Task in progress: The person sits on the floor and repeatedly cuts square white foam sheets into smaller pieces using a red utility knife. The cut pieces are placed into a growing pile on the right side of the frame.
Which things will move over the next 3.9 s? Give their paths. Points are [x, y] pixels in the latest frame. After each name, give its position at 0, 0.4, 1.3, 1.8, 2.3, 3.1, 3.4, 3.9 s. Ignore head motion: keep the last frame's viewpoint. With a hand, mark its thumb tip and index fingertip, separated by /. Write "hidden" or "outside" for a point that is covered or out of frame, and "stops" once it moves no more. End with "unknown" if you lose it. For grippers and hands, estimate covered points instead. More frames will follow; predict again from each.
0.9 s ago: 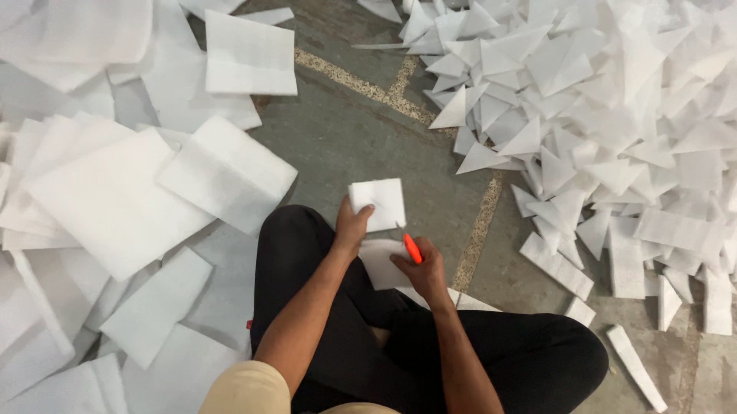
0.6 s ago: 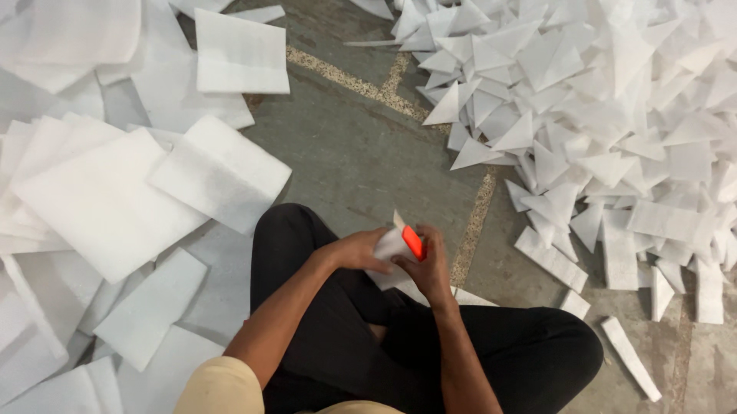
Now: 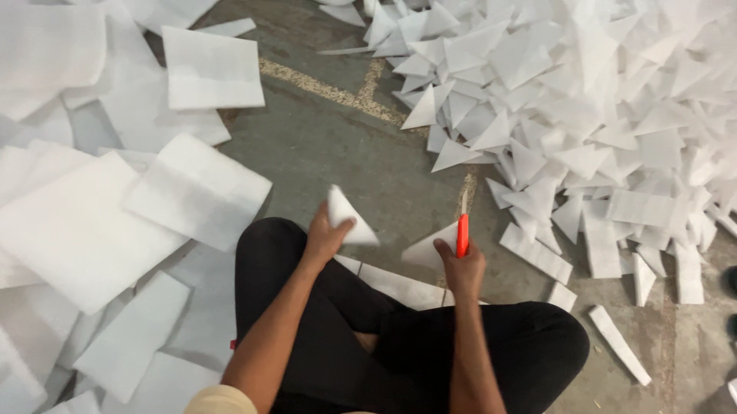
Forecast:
red utility knife: [463, 233] [422, 267] [440, 237] [454, 250] [473, 246] [441, 237] [405, 238] [353, 187]
small white foam piece: [348, 219] [408, 277] hidden hidden hidden hidden hidden hidden
small white foam piece: [433, 247] [393, 310] hidden hidden hidden hidden hidden hidden
square white foam sheet: [198, 192] [198, 192] [202, 184] [390, 182] [419, 237] [367, 197] [366, 194] [361, 200]
left hand: [355, 222]/[343, 203] [409, 300]/[421, 266] [191, 166]/[128, 130] [379, 217]/[396, 208] [383, 220]/[380, 213] [360, 209]/[366, 178] [348, 216]/[347, 176] [342, 221]/[340, 176]
right hand: [429, 240]/[441, 244] [417, 276]/[429, 268] [421, 246]/[426, 242] [460, 244]/[441, 237] [444, 251]/[436, 242] [426, 252]/[436, 234] [400, 258]/[410, 237] [357, 211]/[359, 182]

